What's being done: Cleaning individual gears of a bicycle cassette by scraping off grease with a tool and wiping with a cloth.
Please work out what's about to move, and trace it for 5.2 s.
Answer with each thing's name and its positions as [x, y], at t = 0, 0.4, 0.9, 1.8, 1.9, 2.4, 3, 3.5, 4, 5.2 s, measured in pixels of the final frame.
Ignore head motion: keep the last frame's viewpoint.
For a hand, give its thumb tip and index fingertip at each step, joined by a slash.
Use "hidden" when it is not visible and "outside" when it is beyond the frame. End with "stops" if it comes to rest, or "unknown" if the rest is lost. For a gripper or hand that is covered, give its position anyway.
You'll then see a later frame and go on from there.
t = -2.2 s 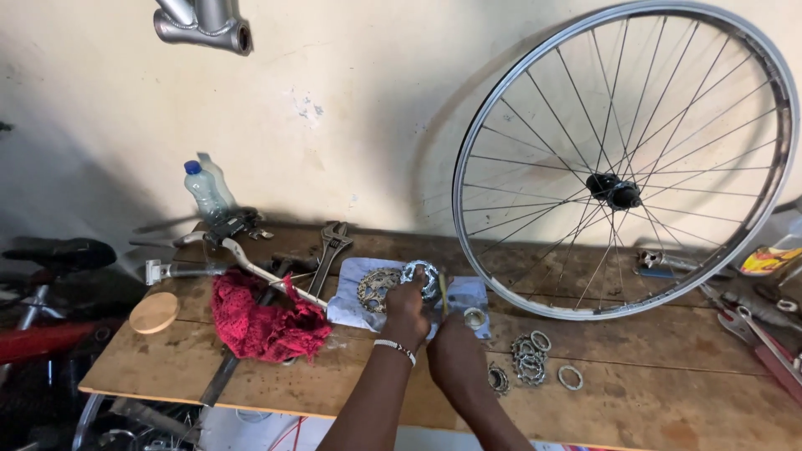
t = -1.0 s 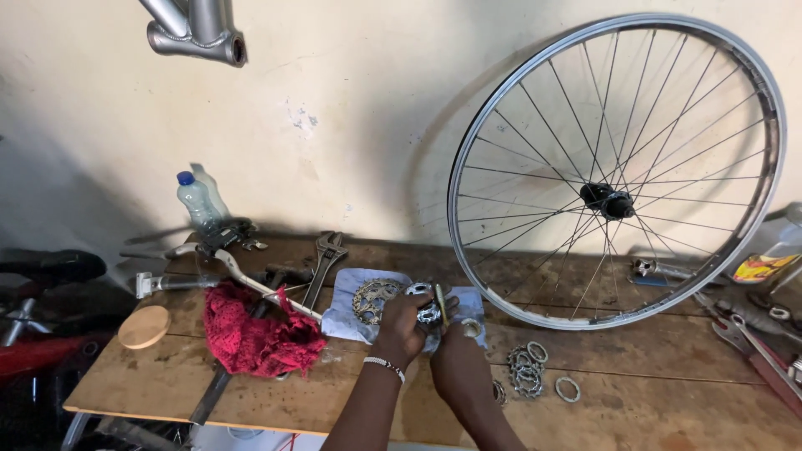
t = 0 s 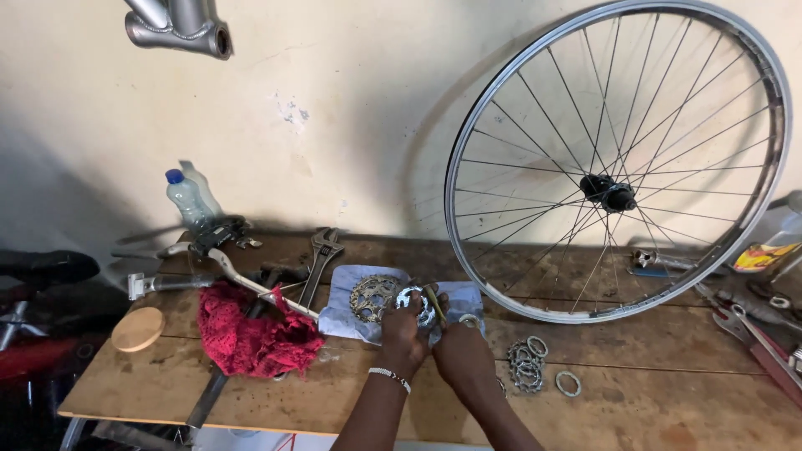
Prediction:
small yellowish cleaning brush: [437, 308] [430, 308] [436, 296] [426, 295] [420, 296] [429, 291] [428, 288] [411, 311] [413, 294] [432, 314]
larger silver cassette sprocket: [416, 306] [414, 287] [430, 296] [430, 304] [431, 303] [427, 302] [421, 298] [420, 289] [430, 292] [414, 292]
left hand: [418, 289]/[430, 288] [393, 259]/[408, 268] [420, 268]/[439, 283] [407, 273]/[437, 291] [399, 269]/[425, 301] [395, 266]/[445, 282] [386, 265]/[438, 291] [365, 251]/[436, 267] [378, 254]/[448, 268] [404, 275]/[403, 271]
right hand: [446, 340]/[448, 350] [436, 337]/[440, 359] [441, 317]/[437, 342] [435, 319]/[431, 340] [430, 319]/[438, 333] [424, 321]/[425, 342] [433, 320]/[426, 328] [419, 326]/[421, 365] [419, 308]/[422, 348] [437, 329]/[439, 365]

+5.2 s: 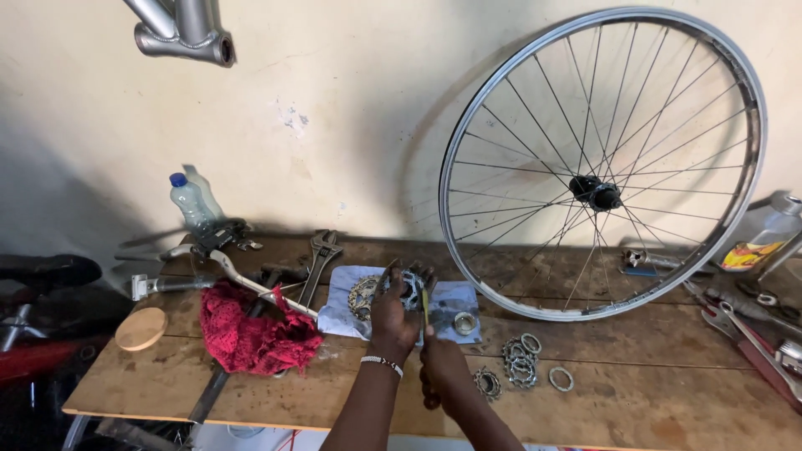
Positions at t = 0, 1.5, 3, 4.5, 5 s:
small yellowish cleaning brush: [426, 309] [427, 296] [469, 323] [511, 331] [460, 323]
larger silver cassette sprocket: [409, 289] [431, 295] [378, 291] [382, 298] [382, 298]
smaller greasy cassette sprocket: [521, 372] [521, 372] [521, 372] [482, 334] [454, 322]
left hand: [399, 272]/[398, 269] [418, 282]/[423, 286] [376, 301]/[366, 286] [469, 307]/[464, 313] [441, 300]/[450, 306]
right hand: [431, 324]/[433, 358] [435, 310]/[444, 351] [472, 341]/[464, 384] [518, 352]/[506, 373] [462, 359]/[460, 376]

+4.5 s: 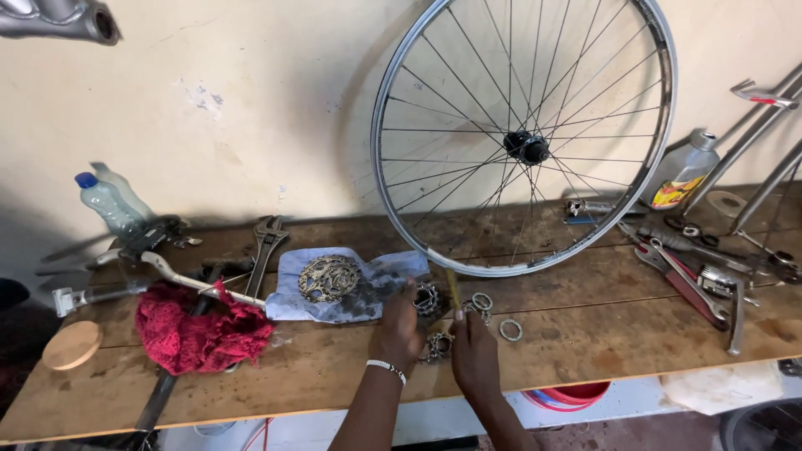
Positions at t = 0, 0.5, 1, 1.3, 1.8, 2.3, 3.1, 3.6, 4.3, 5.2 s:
small yellowish cleaning brush: [454, 293] [408, 292] [398, 296] [398, 291] [387, 282] [422, 296] [411, 285] [384, 290] [391, 283] [380, 292]
smaller greasy cassette sprocket: [425, 299] [400, 292] [392, 293] [394, 286] [377, 264] [378, 278] [378, 279] [371, 284] [379, 293] [380, 279]
left hand: [412, 275]/[411, 281] [388, 272]/[398, 277] [383, 272]/[396, 280] [384, 270]/[394, 276] [367, 249]/[377, 253] [382, 256]/[379, 260] [375, 279]/[373, 271] [371, 283]/[373, 276] [380, 284]/[378, 280] [375, 279]/[377, 274]
right hand: [461, 312]/[453, 334] [412, 326]/[412, 343] [403, 317]/[406, 341] [403, 319]/[408, 337] [398, 296]/[404, 331] [430, 320]/[439, 328] [424, 301]/[426, 319] [390, 339]/[387, 292] [401, 334]/[390, 277] [395, 342]/[384, 292]

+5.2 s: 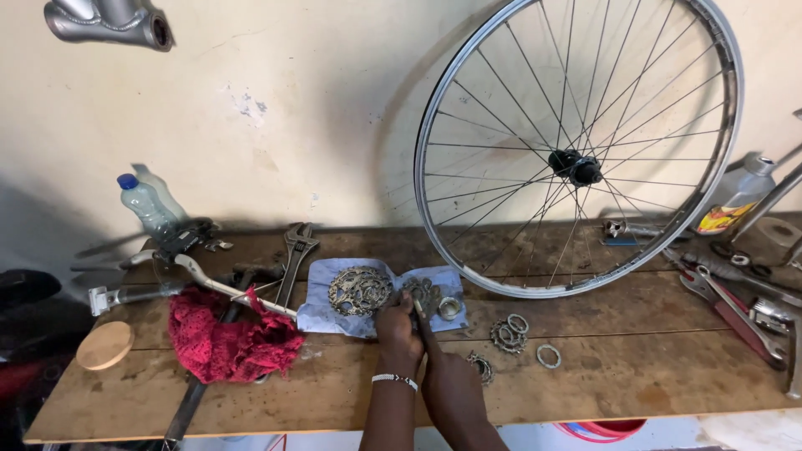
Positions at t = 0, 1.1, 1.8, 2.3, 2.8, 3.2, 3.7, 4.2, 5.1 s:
small yellowish cleaning brush: [419, 311] [421, 295] [429, 301] [427, 291] [424, 290] [426, 284] [420, 291] [418, 294] [420, 287]
left hand: [409, 295]/[411, 290] [424, 308]/[426, 303] [403, 288]/[408, 281] [413, 282]/[403, 298] [414, 278]/[422, 291] [423, 279]/[432, 283] [402, 259]/[437, 283] [406, 265]/[421, 279] [412, 287]/[416, 289]
right hand: [433, 365]/[422, 311] [431, 334]/[425, 291] [432, 333]/[430, 297] [440, 351]/[428, 290] [432, 344]/[425, 288] [435, 338]/[429, 281] [431, 336]/[422, 287] [423, 337]/[415, 289] [432, 345]/[421, 283]

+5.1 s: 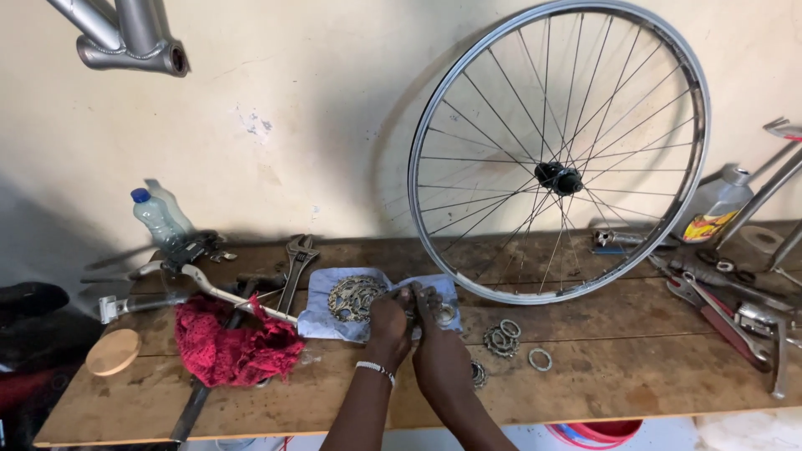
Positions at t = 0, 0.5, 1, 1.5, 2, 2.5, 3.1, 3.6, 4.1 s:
small yellowish cleaning brush: [417, 292] [418, 293] [424, 303] [422, 302] [424, 304] [419, 320] [417, 328] [426, 301] [424, 309]
left hand: [411, 294]/[415, 295] [410, 293]/[418, 283] [411, 283]/[414, 283] [411, 292]/[414, 292] [411, 286]/[414, 280] [388, 274]/[423, 275] [372, 273]/[426, 282] [380, 279]/[428, 289] [404, 284]/[411, 300]
right hand: [430, 347]/[419, 288] [427, 347]/[423, 287] [436, 364]/[428, 304] [440, 361]/[429, 308] [440, 363]/[428, 313] [431, 343]/[438, 367] [428, 349]/[426, 364] [431, 316]/[432, 336] [418, 317]/[423, 337]

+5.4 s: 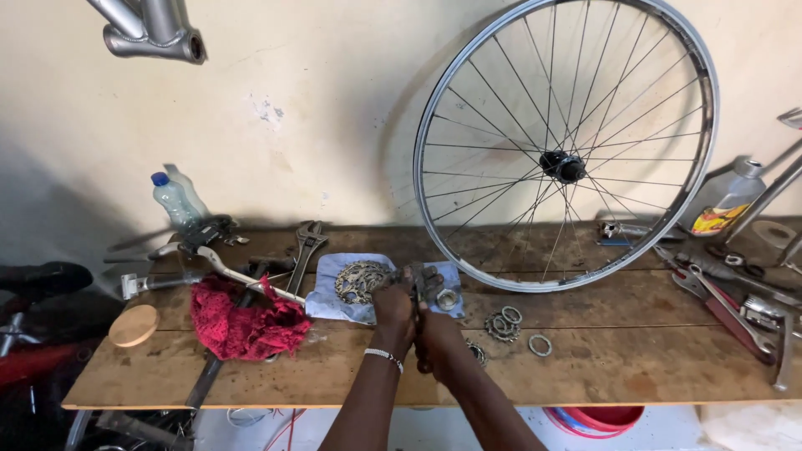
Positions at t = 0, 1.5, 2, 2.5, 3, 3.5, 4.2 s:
small yellowish cleaning brush: [416, 291] [420, 303] [428, 284] [422, 274] [412, 285] [422, 276] [417, 272]
smaller greasy cassette sprocket: [412, 284] [417, 286] [415, 281] [413, 275] stops
left hand: [411, 268]/[414, 278] [409, 266]/[409, 280] [414, 262]/[409, 263] stops
right hand: [423, 304]/[422, 328] [428, 313]/[432, 349] [436, 293]/[443, 330] [434, 287]/[433, 314] [424, 300]/[419, 326] [432, 315]/[425, 321] [422, 287]/[418, 315]

